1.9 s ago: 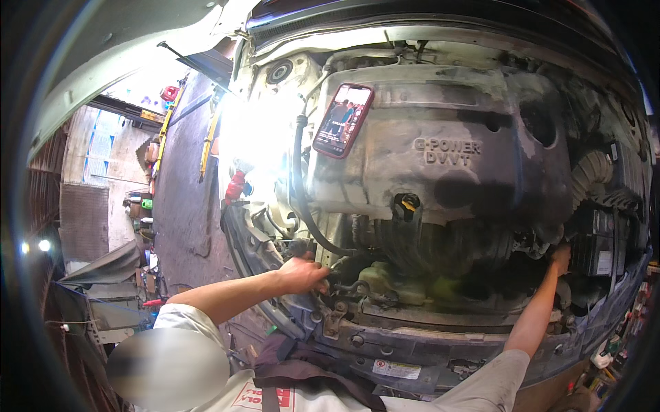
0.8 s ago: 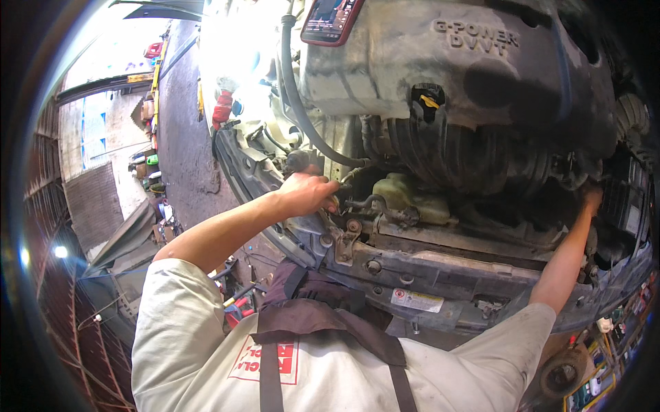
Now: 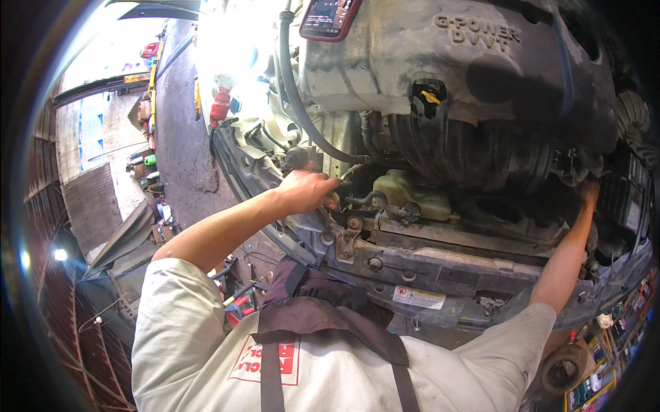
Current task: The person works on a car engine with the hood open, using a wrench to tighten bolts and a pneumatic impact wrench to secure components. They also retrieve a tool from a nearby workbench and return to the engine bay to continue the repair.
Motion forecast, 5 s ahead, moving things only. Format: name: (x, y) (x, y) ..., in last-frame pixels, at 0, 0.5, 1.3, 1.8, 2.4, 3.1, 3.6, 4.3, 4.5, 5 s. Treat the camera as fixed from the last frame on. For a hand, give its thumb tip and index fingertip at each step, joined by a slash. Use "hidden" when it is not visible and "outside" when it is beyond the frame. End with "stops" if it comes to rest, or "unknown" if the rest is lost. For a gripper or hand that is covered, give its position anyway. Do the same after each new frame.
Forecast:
small metal radiator cap: (332, 201) (343, 196) (356, 195) stops
left hand: (332, 207)/(327, 189) (342, 206)/(339, 187) (354, 188)/(357, 178) (357, 195)/(355, 181) (349, 188)/(354, 177) (354, 186)/(356, 177) (355, 193)/(354, 178) (350, 187)/(354, 178) stops
right hand: (579, 175)/(584, 170) (582, 196)/(584, 195) (356, 210)/(355, 191) (363, 208)/(349, 190) (358, 204)/(361, 192) (358, 207)/(362, 192) (353, 209)/(354, 192) stops

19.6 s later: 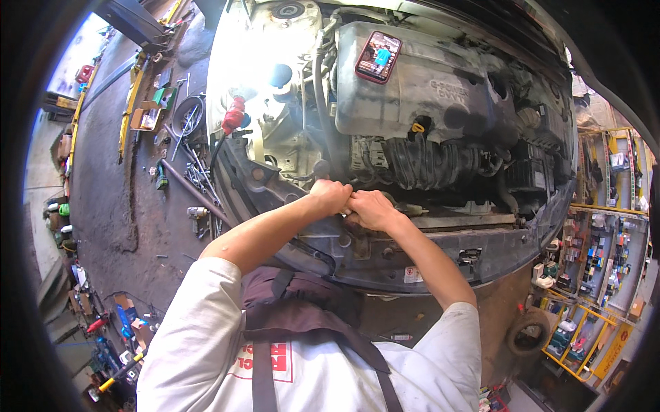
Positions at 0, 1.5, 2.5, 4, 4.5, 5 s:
left hand: (339, 208)/(342, 196) (346, 199)/(346, 193) (337, 210)/(342, 201) (328, 213)/(327, 204) (337, 206)/(334, 194) (349, 210)/(344, 208)
right hand: (348, 222)/(348, 208) (343, 214)/(348, 200) (342, 210)/(350, 203) (344, 205)/(344, 198) (377, 202)/(383, 192) (496, 180)/(500, 181)

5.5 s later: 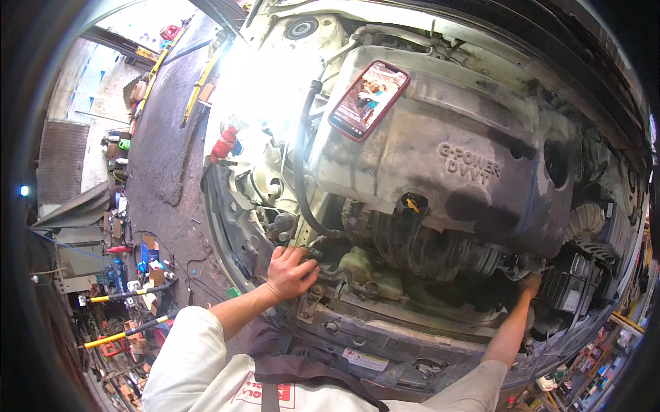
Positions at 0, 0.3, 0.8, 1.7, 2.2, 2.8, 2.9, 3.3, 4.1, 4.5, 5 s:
left hand: (315, 270)/(314, 265) (315, 270)/(314, 264) (317, 270)/(314, 264) (317, 270)/(314, 264) (316, 271)/(314, 264) (316, 270)/(314, 264) (316, 270)/(314, 264) (320, 269)/(316, 264) (335, 261)/(331, 255) (332, 258)/(341, 254) (337, 259)/(346, 256)
right hand: (522, 276)/(532, 271) (520, 279)/(532, 273) (528, 270)/(534, 273) (532, 268)/(533, 275) (534, 268)/(534, 276) (535, 264)/(532, 271) (533, 263)/(531, 270) (525, 276)/(532, 273) (325, 356)/(327, 358) (308, 345)/(312, 342) (318, 252)/(349, 262)

